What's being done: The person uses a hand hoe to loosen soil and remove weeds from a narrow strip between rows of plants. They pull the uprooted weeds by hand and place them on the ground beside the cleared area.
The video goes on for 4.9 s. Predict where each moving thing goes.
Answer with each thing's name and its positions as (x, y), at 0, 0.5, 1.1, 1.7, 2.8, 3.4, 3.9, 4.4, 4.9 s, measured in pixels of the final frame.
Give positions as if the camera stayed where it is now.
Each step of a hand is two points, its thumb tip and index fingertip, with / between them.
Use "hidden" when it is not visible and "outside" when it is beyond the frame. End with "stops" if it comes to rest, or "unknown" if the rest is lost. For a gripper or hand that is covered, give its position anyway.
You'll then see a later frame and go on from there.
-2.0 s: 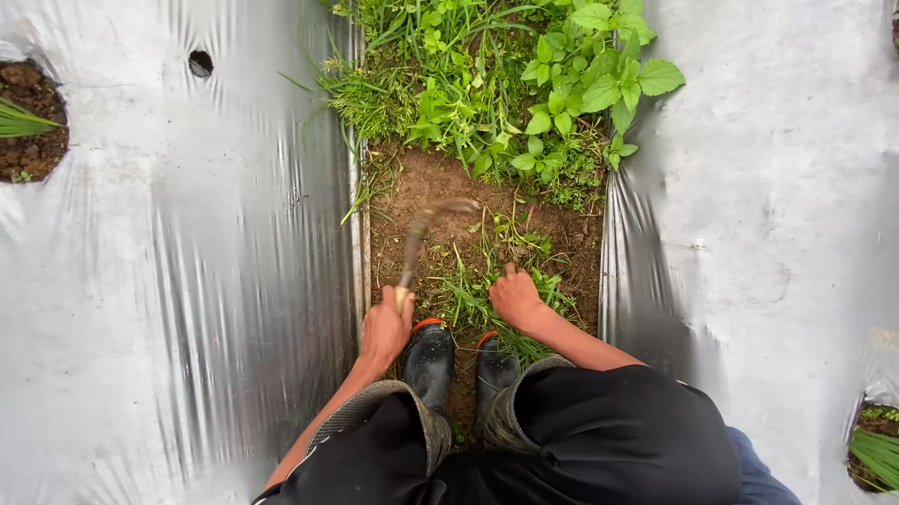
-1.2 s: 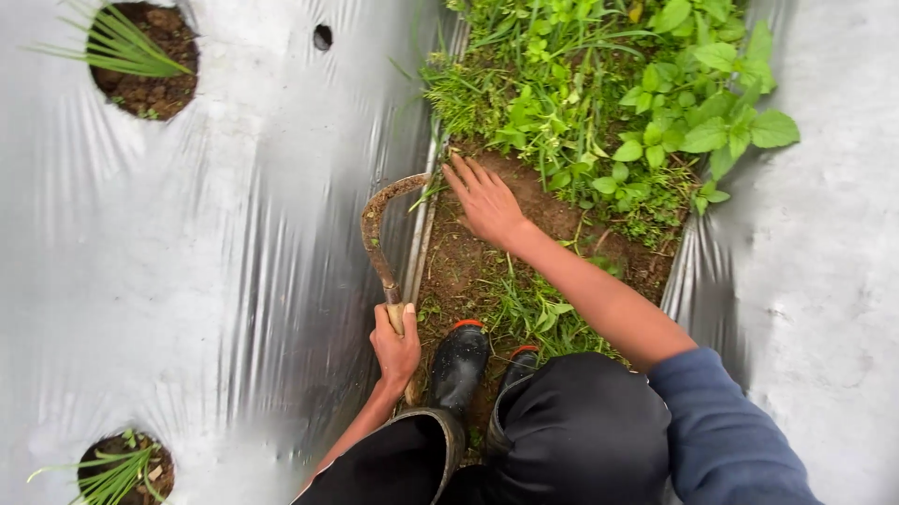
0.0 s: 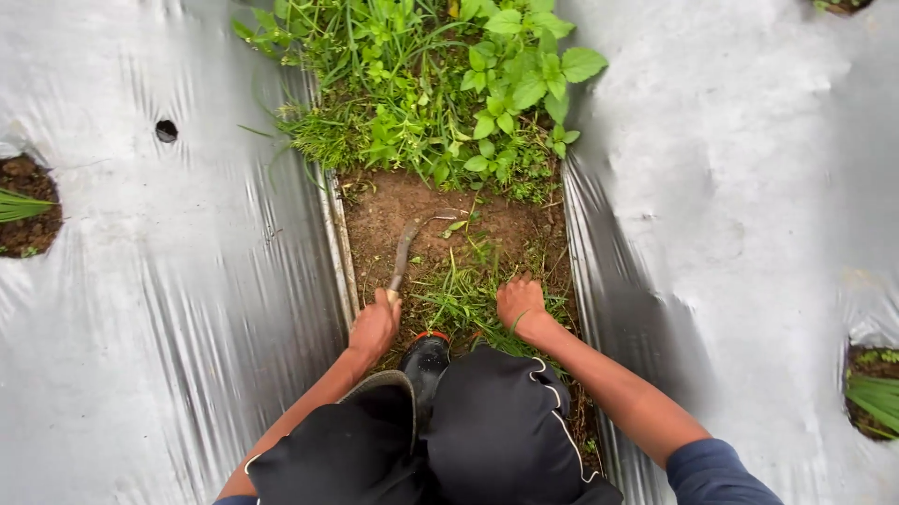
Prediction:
sickle-shaped hand hoe with wooden handle: (396, 278) (372, 261) (366, 274) (370, 282) (387, 282) (364, 280) (334, 268) (393, 148) (404, 168)
small leafy weed clump: hidden hidden hidden hidden hidden (431, 156) (431, 156) (452, 143) (450, 150)
left hand: (402, 305)/(391, 309) (388, 281)/(380, 286) (375, 298)/(367, 305) (379, 305)/(363, 304) (388, 311)/(380, 311) (376, 309)/(369, 309) (354, 294)/(345, 298) (399, 179)/(393, 176) (412, 201)/(402, 202)
right hand: (503, 299)/(508, 290) (502, 304)/(508, 292) (508, 216)/(474, 202) (511, 233)/(503, 227) (536, 334)/(538, 336) (442, 190)/(457, 179) (384, 139)/(452, 89) (462, 124)/(472, 130) (463, 130)/(473, 139)

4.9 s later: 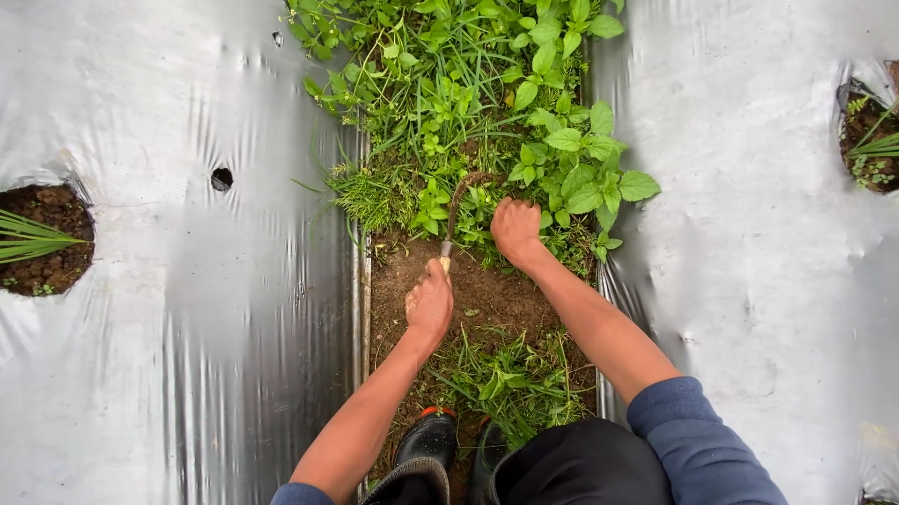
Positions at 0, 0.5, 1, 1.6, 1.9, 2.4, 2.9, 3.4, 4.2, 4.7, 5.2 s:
sickle-shaped hand hoe with wooden handle: (447, 247) (411, 318) (393, 347) (405, 308) (417, 286) (435, 276) (430, 301) (435, 286) (441, 287) (452, 264) (470, 314)
small leafy weed clump: (494, 236) (477, 266) (523, 368) hidden hidden hidden hidden hidden hidden hidden hidden
left hand: (450, 281)/(439, 279) (417, 349)/(408, 350) (406, 373)/(395, 381) (410, 336)/(404, 337) (421, 311)/(416, 316) (441, 300)/(432, 302) (437, 323)/(420, 326) (440, 307)/(428, 311) (441, 310)/(425, 304) (455, 283)/(445, 289) (462, 335)/(452, 336)
right hand: (505, 214)/(512, 223) (500, 287)/(508, 293) (494, 383)/(495, 342) (520, 398)/(509, 365) (513, 395)/(506, 362) (505, 397)/(504, 362) (498, 373)/(506, 356) stops

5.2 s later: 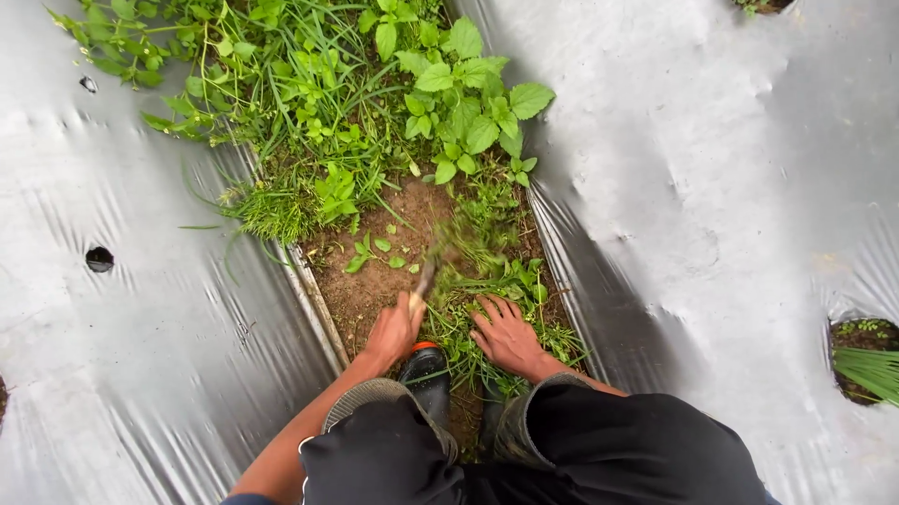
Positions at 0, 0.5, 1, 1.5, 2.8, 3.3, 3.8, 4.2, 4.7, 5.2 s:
sickle-shaped hand hoe with wooden handle: (421, 288) (405, 279) (379, 260) (389, 259) (373, 283) (381, 270) (387, 266) (390, 279) (405, 299) (401, 285)
fine-leaved weed clump with roots: (490, 210) (490, 210) (490, 210) (490, 210) (498, 195) (496, 237) (501, 335) (476, 302) hidden hidden
left hand: (420, 311)/(413, 314) (401, 300)/(394, 301) (391, 281)/(385, 287) (400, 279)/(399, 285) (390, 304)/(383, 317) (399, 293)/(389, 304) (404, 287)/(393, 289) (404, 300)/(394, 305) (418, 321)/(404, 327) (414, 305)/(405, 318)
right hand: (471, 333)/(474, 316) (472, 333)/(474, 315) (470, 332)/(473, 315) (470, 334)/(473, 317) (484, 230)/(492, 230) (494, 291)/(506, 294) (517, 372)/(529, 369) (492, 323)/(497, 306) (504, 202)/(527, 196) (498, 259)/(506, 267)

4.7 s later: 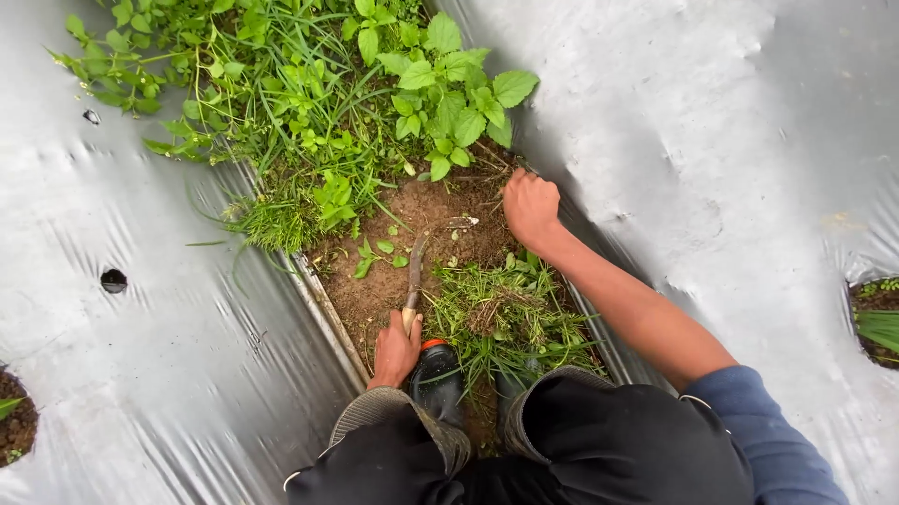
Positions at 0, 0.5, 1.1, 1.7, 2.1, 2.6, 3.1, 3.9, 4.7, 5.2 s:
sickle-shaped hand hoe with wooden handle: (412, 299) (406, 286) (408, 257) (415, 261) (355, 294) (327, 340) (345, 366) (370, 329) (285, 466) (304, 479)
pile of uprooted weeds: (506, 316) (506, 316) (506, 316) (506, 316) (506, 316) (506, 316) (506, 316) (506, 316) (506, 316) (480, 303)
left hand: (426, 320)/(413, 327) (421, 304)/(413, 318) (420, 278)/(417, 286) (428, 284)/(424, 287) (370, 309)/(371, 320) (346, 350)/(342, 355) (357, 377)/(355, 381) (384, 343)/(375, 351) (298, 478)/(297, 470) (324, 480)/(330, 493)
right hand: (501, 194)/(524, 187) (500, 252)/(509, 259) (496, 309)/(504, 316) (468, 310)/(497, 312) (490, 309)/(502, 316) (431, 277)/(429, 254) (387, 286)/(374, 276) (475, 341)/(427, 303) (357, 395)/(343, 392) (468, 360)/(415, 346)

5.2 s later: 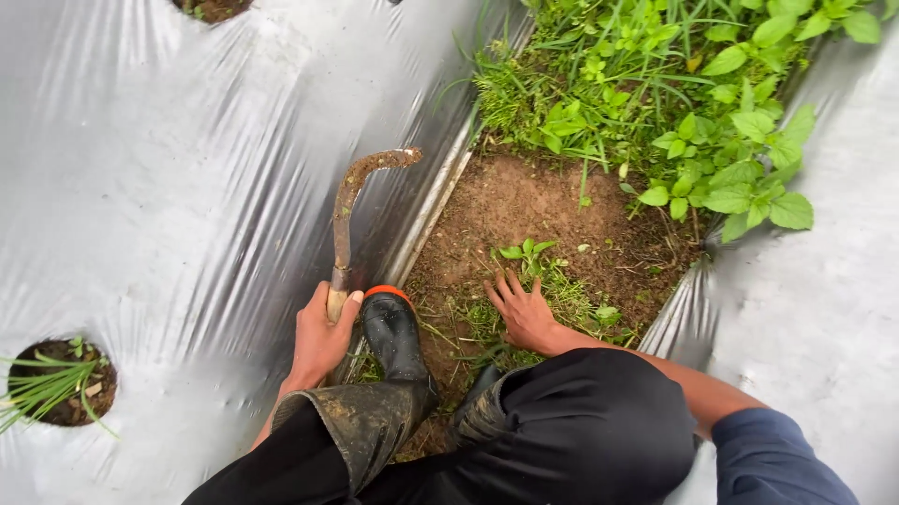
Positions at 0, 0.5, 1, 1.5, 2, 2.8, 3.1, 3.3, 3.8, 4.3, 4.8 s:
sickle-shaped hand hoe with wooden handle: (340, 278) (378, 273) (449, 216) (461, 183) (473, 0) (483, 186) (491, 163) (491, 174) (495, 192) (486, 187) (493, 212)
pile of uprooted weeds: (548, 309) (581, 324) (582, 317) (577, 329) (588, 308) stops
grassy weed tuft: (508, 95) (508, 95) (508, 95) (508, 95) (508, 95) (524, 116) (525, 123) (524, 128) (522, 134) (517, 152) (521, 163)
left hand: (353, 295)/(344, 308) (387, 294)/(376, 305) (450, 244)/(438, 244) (463, 211)/(452, 203) (497, 47)/(452, 46) (500, 201)/(493, 212) (500, 179)/(499, 189) (497, 181)/(483, 193) (507, 200)/(495, 216) (501, 198)/(486, 212) (507, 226)/(497, 240)
right hand: (503, 334)/(485, 283) (566, 327)/(569, 318) (549, 305)/(551, 278) (541, 332)/(561, 334) (530, 200)/(555, 191) (541, 94)/(545, 81) (552, 108)/(552, 108) (554, 111)/(554, 114) (554, 125)/(557, 133) (559, 147)/(557, 159) (561, 155)/(561, 165)

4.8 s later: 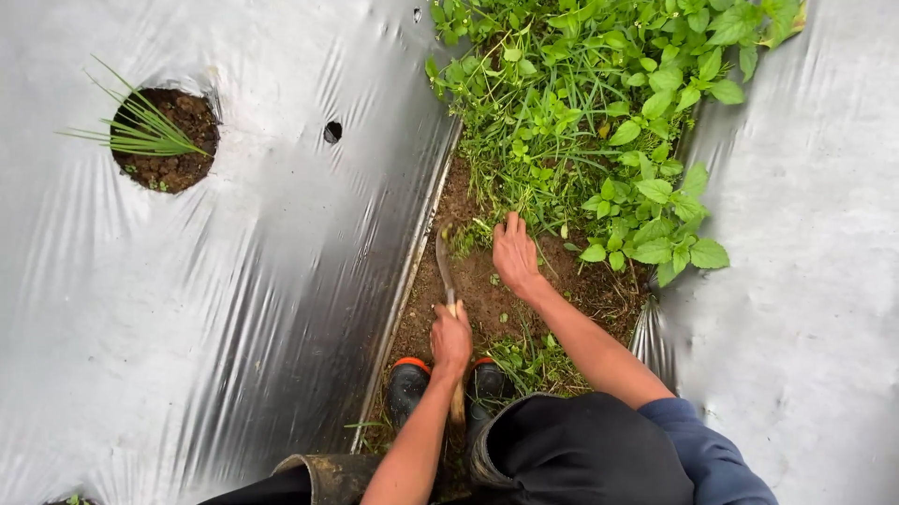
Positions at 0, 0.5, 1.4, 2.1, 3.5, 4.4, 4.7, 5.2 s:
sickle-shaped hand hoe with wooden handle: (451, 296) (454, 299) (458, 257) (474, 303) (466, 317) (438, 295) (448, 301) (463, 290)
grassy weed tuft: (472, 238) (504, 252) (504, 252) (504, 252) (517, 255) (533, 282) (533, 326) (533, 326)
left hand: (464, 307)/(460, 320) (466, 309)/(459, 321) (471, 265)/(465, 281) (487, 314)/(476, 328) (464, 342)/(451, 326) (449, 312)/(441, 312) (457, 314)/(448, 319) (472, 303)/(465, 308)
right hand: (500, 235)/(503, 243) (527, 262)/(524, 265) (521, 302)/(532, 284) (523, 296)/(534, 280) (571, 233)/(567, 221) (517, 302)/(507, 292) (529, 314)/(538, 282) (526, 353)/(534, 323)

